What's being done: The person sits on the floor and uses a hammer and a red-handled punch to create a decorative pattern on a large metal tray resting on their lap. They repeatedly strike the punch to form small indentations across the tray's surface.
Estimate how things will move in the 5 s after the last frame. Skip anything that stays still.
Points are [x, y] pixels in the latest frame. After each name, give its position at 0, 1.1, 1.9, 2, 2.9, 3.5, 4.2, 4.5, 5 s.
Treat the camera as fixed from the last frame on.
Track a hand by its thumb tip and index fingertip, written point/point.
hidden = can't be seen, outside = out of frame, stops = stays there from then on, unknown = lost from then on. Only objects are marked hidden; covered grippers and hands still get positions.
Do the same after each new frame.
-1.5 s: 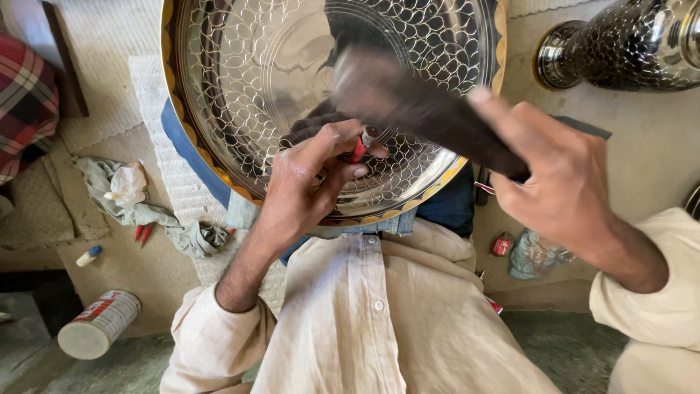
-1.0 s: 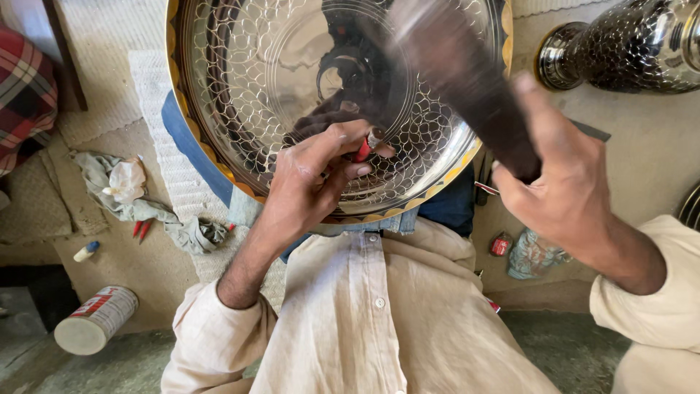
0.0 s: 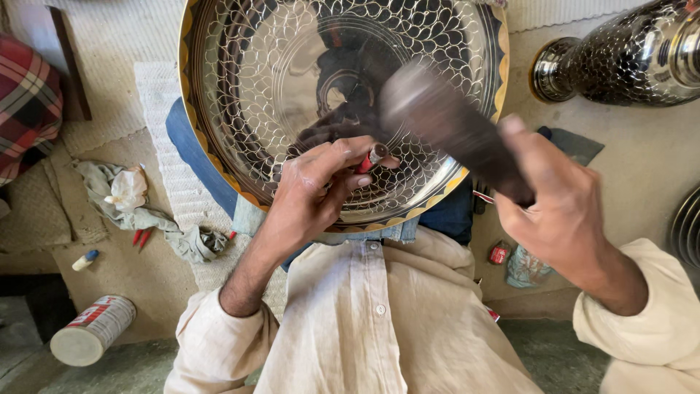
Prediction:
dark wooden bat-shaped hammer: [468, 137] [479, 112] [435, 140] [441, 124] [439, 123] [455, 84] [424, 95] [462, 72] [430, 120]
red-handled metal punch: [367, 162] [354, 157] [346, 156] [327, 139] [341, 153] [342, 145] [343, 145] stops
left hand: [366, 177]/[368, 154] [349, 172]/[360, 139] [348, 164]/[345, 136] [342, 159]/[330, 125] [349, 160]/[339, 139] [345, 158]/[342, 128] [347, 157]/[341, 121] [344, 157]/[347, 124] [346, 156]/[343, 131]
right hand: [506, 184]/[492, 126] [520, 157]/[546, 101] [501, 159]/[462, 109] [508, 150]/[473, 99] [512, 126]/[475, 84] [494, 117]/[477, 59] [494, 123]/[437, 77] [496, 115]/[456, 69] [487, 128]/[444, 73]

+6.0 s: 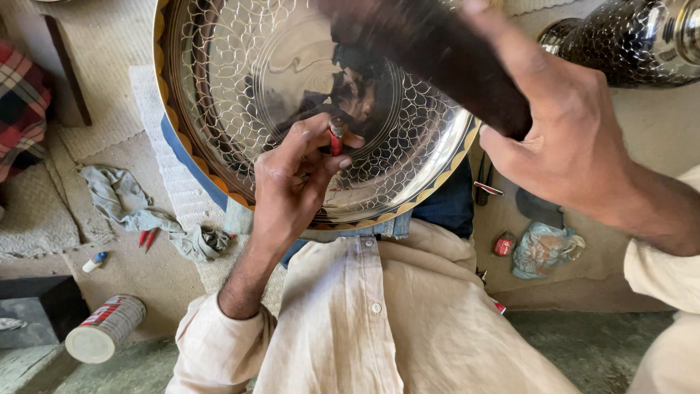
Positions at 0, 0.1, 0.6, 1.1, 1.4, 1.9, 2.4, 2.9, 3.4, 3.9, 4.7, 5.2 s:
dark wooden bat-shaped hammer: [454, 60] [427, 107] [423, 91] [430, 69] [430, 107] [452, 65] [433, 110] [426, 95] [456, 59] [472, 51] [416, 107] [484, 73]
right hand: [497, 102]/[440, 58] [494, 107]/[440, 58] [489, 112]/[448, 52] [487, 114]/[429, 58] [494, 116]/[436, 72] [495, 110]/[441, 64] [497, 112]/[449, 55] [490, 118]/[446, 54] [498, 102]/[451, 43] [510, 110]/[510, 28] [480, 127]/[439, 70] [507, 125]/[451, 82]

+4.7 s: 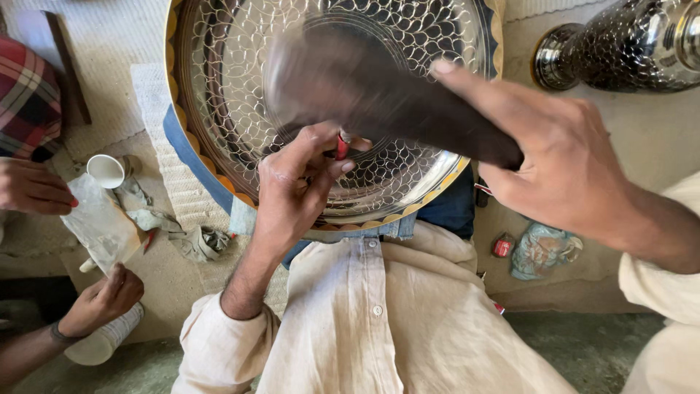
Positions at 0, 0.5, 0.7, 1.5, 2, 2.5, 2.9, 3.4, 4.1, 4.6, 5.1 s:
large round engraved metal tray: [334, 72] [334, 72] [334, 72] [334, 72] [334, 72] [334, 72] [334, 72] [334, 72] [334, 72] [334, 72] [344, 96]
dark wooden bat-shaped hammer: [421, 109] [487, 77] [460, 85] [442, 121] [576, 171] [600, 161] [452, 176] [448, 160] [503, 139] [489, 175] [492, 184]
red-handled metal punch: [341, 148] [344, 146] [344, 146] [347, 150] [341, 166] [355, 177] [357, 177] [357, 178] [342, 170] [107, 55] outside
left hand: [345, 161]/[343, 132] [347, 160]/[344, 127] [348, 159]/[345, 128] [349, 161]/[352, 129] [349, 185]/[342, 143] [345, 199]/[363, 148] [350, 203]/[366, 151] [346, 201]/[365, 151] [347, 186]/[338, 143] [126, 61]/[73, 19] [172, 30]/outside
right hand: [484, 131]/[445, 73] [509, 129]/[456, 85] [495, 135]/[469, 70] [501, 142]/[480, 82] [475, 183]/[526, 129] [500, 222]/[571, 167] [465, 234]/[493, 151] [457, 231]/[487, 138] [476, 223]/[513, 134] [484, 173]/[490, 153] [467, 84]/[485, 41]

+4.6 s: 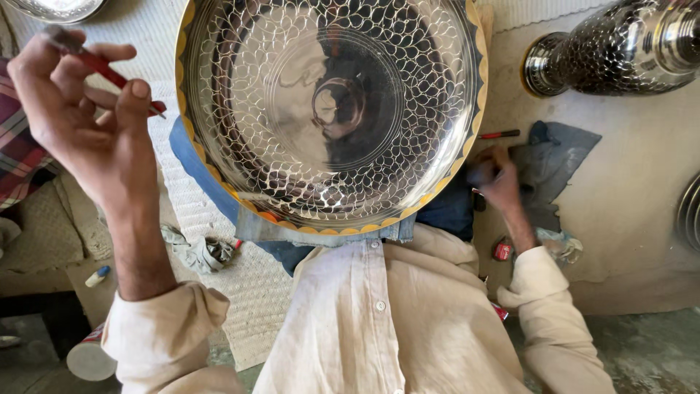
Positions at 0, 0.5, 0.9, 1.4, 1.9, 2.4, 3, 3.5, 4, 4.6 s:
dark wooden bat-shaped hammer: [481, 175] [484, 184] [484, 184] [484, 184] [484, 175] [562, 127] [591, 128] [402, 151] [401, 132] [426, 109]
red-handled metal punch: [107, 72] [172, 7] [148, 19] [123, 75] [96, 137] [343, 170] [352, 172] [348, 174] [352, 169] [354, 172]
left hand: [125, 78]/[76, 40] [169, 49]/[172, 11] [168, 39]/outside [188, 72]/[191, 50] [154, 140]/[103, 123] [352, 193]/[342, 140] [353, 197]/[348, 144] [351, 194]/[346, 140] [352, 191]/[347, 141] [352, 191]/[352, 141]
right hand: [477, 174]/[481, 154] [453, 88]/[468, 47] [474, 82]/[478, 68] [451, 93]/[455, 68] [496, 189]/[488, 157] [534, 169]/[536, 160] [563, 204]/[605, 101] [442, 203]/[439, 116] [440, 191]/[446, 105] [445, 198]/[458, 108]

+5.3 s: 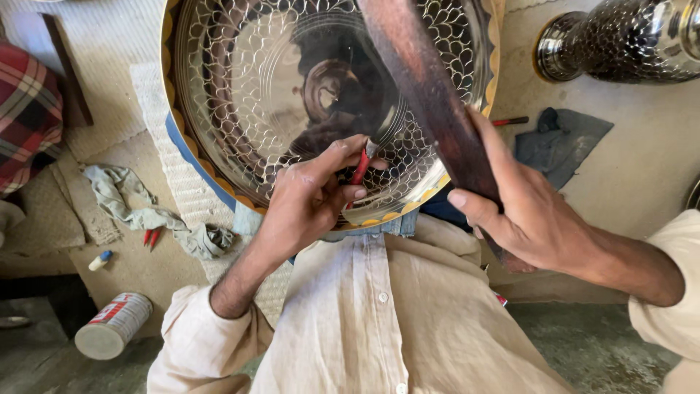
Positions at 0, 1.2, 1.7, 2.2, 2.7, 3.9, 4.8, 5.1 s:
dark wooden bat-shaped hammer: [440, 115] [408, 153] [425, 143] [572, 112] [516, 100] [484, 94] [441, 138] [448, 136]
red-handled metal punch: [362, 169] [358, 181] [359, 184] [354, 173] [343, 165] [357, 166] stops
left hand: [354, 194]/[363, 139] [356, 198]/[368, 147] [351, 200]/[366, 149] [350, 196]/[354, 147] [352, 186]/[338, 142] [353, 186]/[351, 142] [358, 190]/[358, 149] [361, 189]/[360, 144]
right hand: [450, 207]/[454, 121] [451, 216]/[456, 138] [461, 213]/[474, 137] [513, 198]/[603, 90] [501, 179]/[540, 80] [492, 182]/[464, 111] [487, 193]/[482, 108] [488, 191]/[492, 101]

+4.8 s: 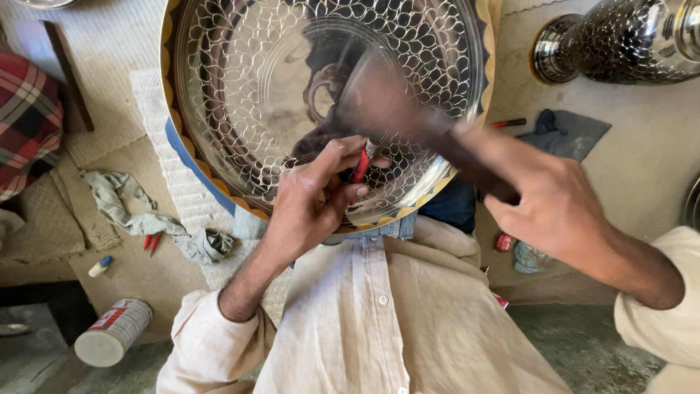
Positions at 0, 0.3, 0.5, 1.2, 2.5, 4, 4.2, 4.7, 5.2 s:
dark wooden bat-shaped hammer: [443, 137] [450, 135] [441, 139] [433, 149] [623, 191] [524, 109] [511, 118] [525, 110] [506, 120]
red-handled metal punch: [362, 167] [363, 167] [364, 168] [360, 169] [376, 172] stops
left hand: [360, 189]/[360, 148] [362, 188]/[362, 143] [365, 187]/[366, 139] [361, 183]/[359, 139] [372, 192]/[382, 151] [368, 189]/[384, 150] [370, 189]/[387, 150] stops
right hand: [489, 193]/[484, 107] [489, 190]/[494, 101] [502, 193]/[490, 110] [494, 194]/[468, 122] [539, 202]/[678, 158] [479, 193]/[505, 120] [481, 190]/[507, 117] [479, 195]/[491, 125] [483, 190]/[516, 121]

